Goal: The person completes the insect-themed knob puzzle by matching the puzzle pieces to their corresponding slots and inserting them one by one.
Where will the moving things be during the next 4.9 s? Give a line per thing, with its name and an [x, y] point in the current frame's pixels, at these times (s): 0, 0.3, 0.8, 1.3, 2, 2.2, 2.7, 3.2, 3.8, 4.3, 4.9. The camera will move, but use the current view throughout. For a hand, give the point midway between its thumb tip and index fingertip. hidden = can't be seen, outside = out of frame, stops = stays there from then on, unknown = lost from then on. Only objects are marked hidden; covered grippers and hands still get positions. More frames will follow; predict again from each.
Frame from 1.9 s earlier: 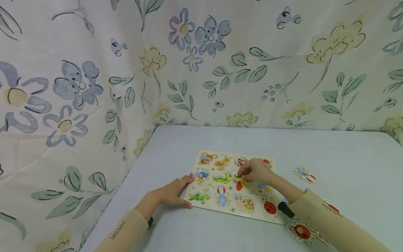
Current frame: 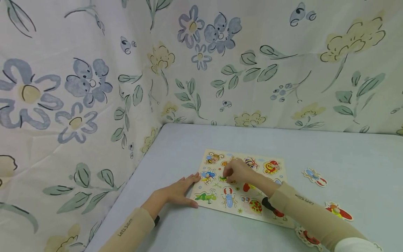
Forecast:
red-winged firefly puzzle piece: [338, 211] [338, 211] [338, 211] [338, 211] [338, 211] [338, 211] [338, 211] [339, 214] [338, 215] [338, 213] [322, 201]
right hand: [225, 181] [226, 180] [246, 177] [283, 177] [309, 184] [316, 190] [330, 204] [335, 208] [333, 211] [332, 209] [316, 199]

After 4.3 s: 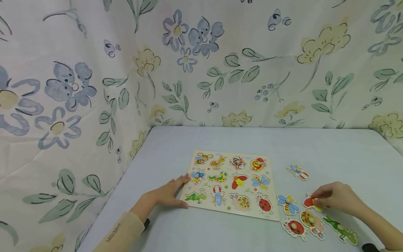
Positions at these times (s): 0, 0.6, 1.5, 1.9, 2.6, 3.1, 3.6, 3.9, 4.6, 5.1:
red-winged firefly puzzle piece: [316, 203] [301, 192] [270, 185] [262, 182] [244, 182] [239, 182] stops
right hand: [314, 201] [299, 192] [267, 185] [258, 181] [241, 181] [234, 180] [235, 181] [236, 181] [242, 177] [261, 184]

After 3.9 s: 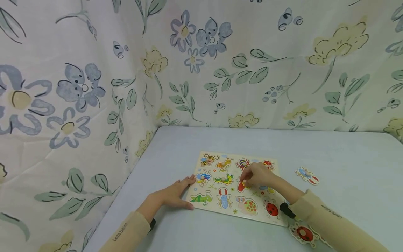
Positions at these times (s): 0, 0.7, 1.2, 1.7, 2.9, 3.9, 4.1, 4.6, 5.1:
blue-winged striped dragonfly puzzle piece: [296, 209] [296, 209] [296, 209] [296, 209] [297, 209] [292, 199] [288, 196] [277, 189] [270, 187]
right hand: [242, 184] [249, 180] [268, 187] [287, 200] [295, 211] [292, 201] [289, 199] [279, 192] [271, 189]

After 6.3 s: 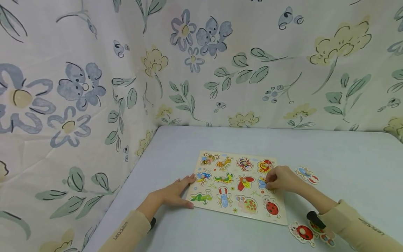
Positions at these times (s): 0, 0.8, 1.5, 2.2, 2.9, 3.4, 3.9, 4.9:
green grasshopper puzzle piece: [353, 239] [353, 239] [353, 239] [353, 239] hidden hidden hidden [327, 214]
right hand: [267, 187] [278, 188] [318, 203] unknown

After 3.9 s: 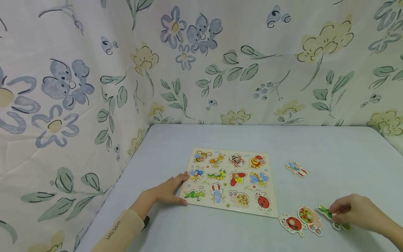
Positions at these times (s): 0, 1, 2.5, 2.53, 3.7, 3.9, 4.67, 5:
green grasshopper puzzle piece: hidden [311, 200] [273, 194] [271, 193] [244, 194] [239, 196] [227, 195] [219, 193]

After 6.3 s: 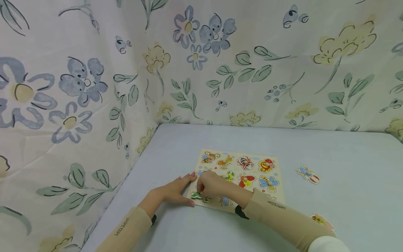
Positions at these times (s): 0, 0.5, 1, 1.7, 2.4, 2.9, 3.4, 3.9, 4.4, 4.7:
right hand: [200, 196] [199, 198] [200, 197] [225, 191] [251, 187] [277, 179] [291, 176] [305, 169] [310, 171] [310, 173]

